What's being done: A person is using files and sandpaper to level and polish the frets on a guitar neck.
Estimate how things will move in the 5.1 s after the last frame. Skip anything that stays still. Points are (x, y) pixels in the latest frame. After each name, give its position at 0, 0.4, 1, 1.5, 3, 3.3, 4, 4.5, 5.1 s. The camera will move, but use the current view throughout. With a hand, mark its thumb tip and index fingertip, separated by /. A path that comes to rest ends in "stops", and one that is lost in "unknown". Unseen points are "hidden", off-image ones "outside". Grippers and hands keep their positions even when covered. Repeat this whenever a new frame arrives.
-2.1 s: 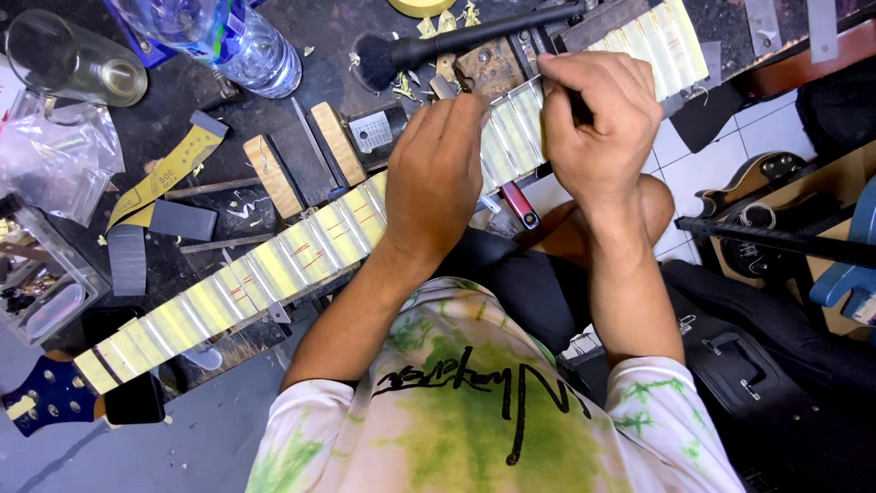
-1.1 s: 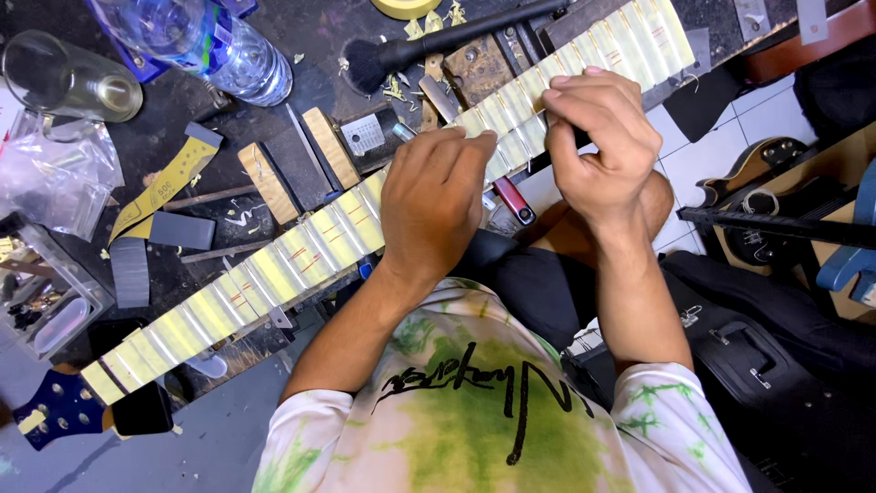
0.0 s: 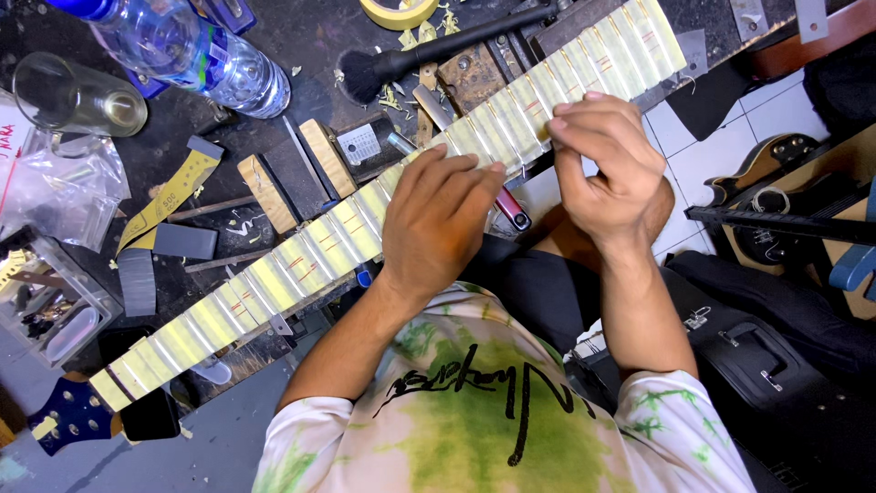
flat metal fret rocker: (528, 159) (533, 164) (532, 165) (519, 84) (542, 128) (541, 127) (556, 153) stops
left hand: (502, 179)/(498, 176) (504, 181)/(504, 178) (505, 179)/(503, 182) (486, 109)/(483, 123) (515, 146)/(507, 153) (510, 147)/(509, 144) (527, 169)/(523, 171) (521, 173)/(526, 171) (518, 160)/(522, 158)
right hand: (568, 127)/(552, 130) (567, 136)/(554, 140) (563, 138)/(553, 140) (565, 61)/(543, 53) (582, 103)/(569, 106) (582, 106)/(568, 105) (596, 125)/(582, 127) (595, 123)/(581, 131) (596, 120)/(581, 115)

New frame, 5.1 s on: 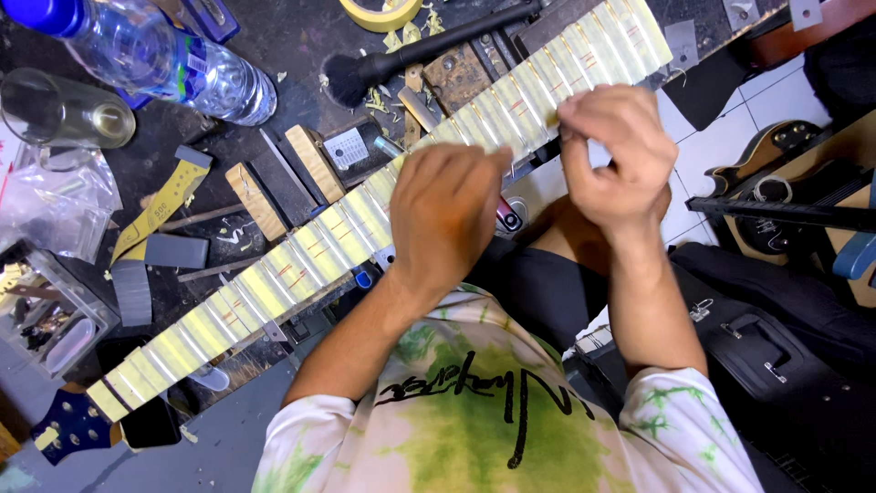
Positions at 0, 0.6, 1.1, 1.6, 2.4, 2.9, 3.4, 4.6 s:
flat metal fret rocker: (535, 153) (515, 64) (514, 62) (547, 113) (548, 115) (545, 116) (546, 114) (557, 129)
left hand: (502, 163)/(505, 162) (483, 91)/(483, 91) (466, 96)/(486, 101) (502, 138)/(515, 134) (506, 141)/(518, 140) (506, 141)/(516, 136) (510, 139)/(516, 136) (525, 146)/(525, 146)
right hand: (580, 119)/(563, 116) (567, 43)/(539, 33) (565, 41)/(538, 33) (592, 89)/(574, 87) (578, 89)/(575, 87) (582, 89)/(572, 89) (587, 88)/(575, 88) (593, 98)/(585, 101)

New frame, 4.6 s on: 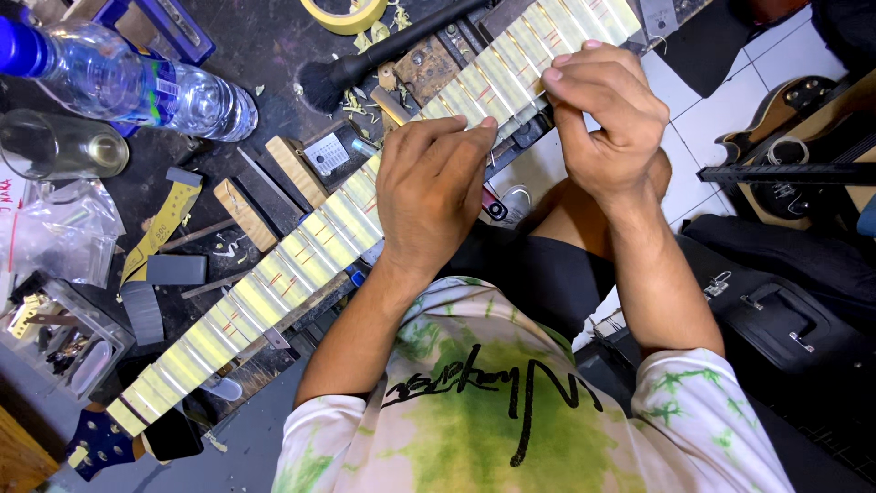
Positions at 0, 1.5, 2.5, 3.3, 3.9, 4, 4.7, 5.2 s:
flat metal fret rocker: (521, 114) (499, 97) (503, 100) (500, 95) (499, 90) stops
left hand: (489, 135)/(489, 134) (456, 129)/(471, 127) (454, 132)/(473, 119) (454, 128)/(468, 118) (452, 121)/(466, 112) (452, 122)/(466, 113) (452, 122)/(466, 110) (443, 120)/(465, 112)
right hand: (558, 78)/(548, 82) (539, 66)/(524, 69) (546, 67)/(529, 67) (545, 61)/(525, 66) (539, 57)/(524, 64) (542, 60)/(525, 63) (541, 58)/(524, 65) (536, 55)/(521, 62)

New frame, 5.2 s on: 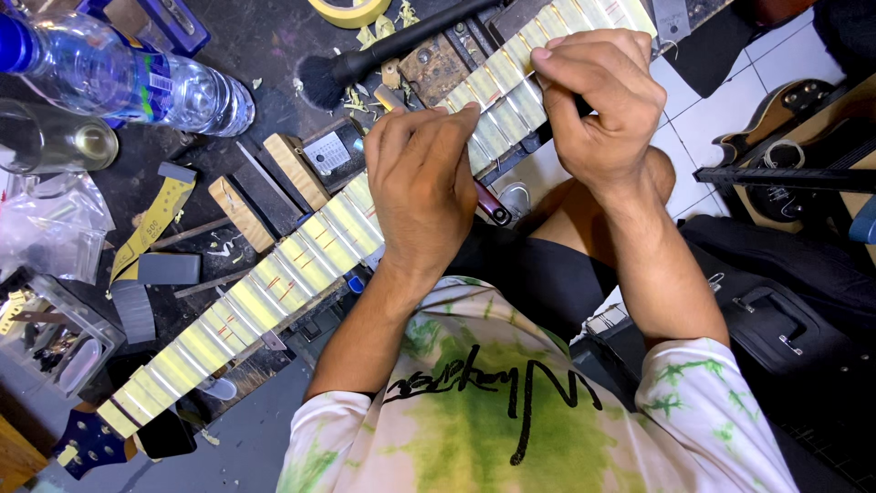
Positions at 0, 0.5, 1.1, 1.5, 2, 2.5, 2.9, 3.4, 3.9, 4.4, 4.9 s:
flat metal fret rocker: (508, 92) (507, 93) (506, 90) (506, 91) (530, 173) (532, 187) (530, 186) (529, 181) (522, 173) (528, 167) (537, 173)
red-handled fret file: (487, 200) (487, 200) (487, 200) (487, 200) (487, 200) (517, 224) (629, 266) (568, 150) (533, 115) (554, 139) (678, 123)
left hand: (452, 124)/(475, 117) (456, 122)/(474, 117) (456, 123)/(471, 114) (462, 123)/(472, 117) (512, 169)/(497, 171) (502, 172)/(499, 179) (501, 170)/(501, 178) (508, 166)/(496, 177) (502, 161)/(496, 173) (501, 158)/(498, 168) (504, 162)/(506, 169)
right hand: (550, 58)/(535, 65) (556, 59)/(536, 64) (552, 57)/(532, 61) (550, 56)/(534, 61) (544, 192)/(546, 180) (530, 250)/(529, 213) (649, 317)/(638, 276) (592, 208)/(583, 154) (566, 199)/(540, 144) (596, 226)/(572, 184) (661, 199)/(675, 148)

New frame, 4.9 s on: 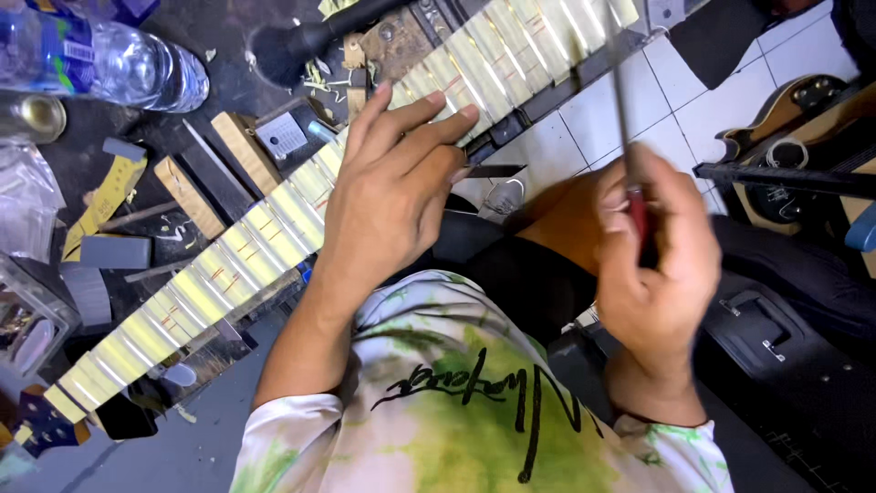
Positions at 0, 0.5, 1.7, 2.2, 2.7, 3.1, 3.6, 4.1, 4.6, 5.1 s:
flat metal fret rocker: (493, 171) (494, 173) (480, 138) (473, 84) (466, 89) (464, 88) (486, 114) (482, 122) (464, 108) (441, 103)
red-handled fret file: (626, 130) (530, 170) (670, 112) (543, 70) (502, 66) (503, 68) (525, 100) (502, 113) (494, 111) (434, 108)
left hand: (456, 157)/(459, 165) (466, 161)/(451, 172) (435, 137)/(442, 137) (444, 108)/(435, 101) (438, 106)/(438, 106) (439, 108)/(436, 105) (455, 127)/(449, 123) (445, 124)/(445, 124) (439, 128)/(427, 125) (409, 125)/(404, 126)
right hand: (626, 207)/(640, 153) (552, 211)/(551, 156) (628, 151)/(637, 107) (524, 64)/(513, 66) (517, 60)/(507, 53) (516, 62)/(511, 53) (540, 81)/(525, 80) (523, 81)/(518, 80) (512, 82)/(505, 85) (503, 83)/(482, 83)

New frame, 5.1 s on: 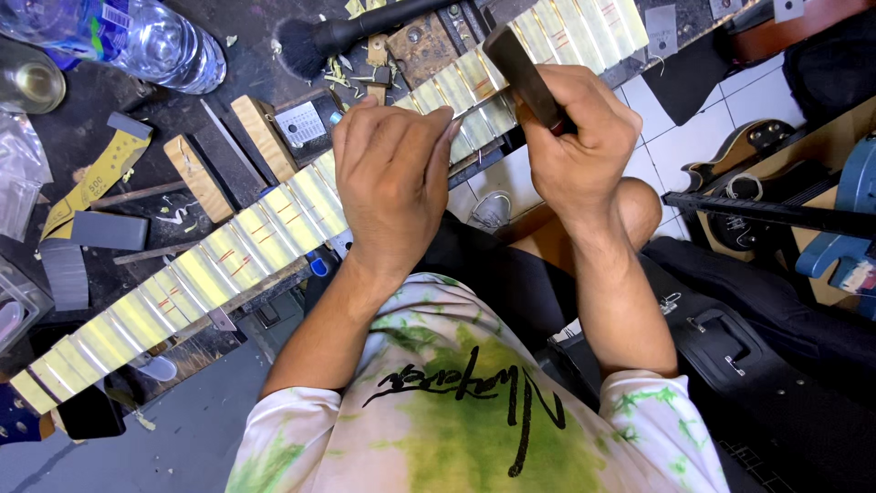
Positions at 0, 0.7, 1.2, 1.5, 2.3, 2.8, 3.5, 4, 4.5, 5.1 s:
flat metal fret rocker: (482, 103) (484, 100) (486, 85) (471, 89) (490, 77) (495, 75) (492, 79) (495, 75) (731, 28) outside
red-handled fret file: (531, 86) (531, 86) (533, 65) (512, 69) (543, 50) (540, 50) (531, 61) (543, 47) (838, 61) outside
left hand: (453, 120)/(448, 120) (452, 114)/(452, 122) (456, 103)/(453, 103) (444, 106)/(440, 108) (457, 103)/(458, 100) (458, 99)/(456, 108) (461, 98)/(449, 119) (445, 108)/(459, 106) (471, 122)/(473, 103) (473, 130)/(471, 109)
right hand: (535, 91)/(520, 88) (541, 90)/(525, 85) (546, 73)/(524, 68) (532, 76)/(514, 69) (547, 63)/(531, 58) (553, 68)/(537, 53) (545, 65)/(531, 60) (538, 57)/(529, 54) (759, 50)/(778, 58) outside/(715, 1)

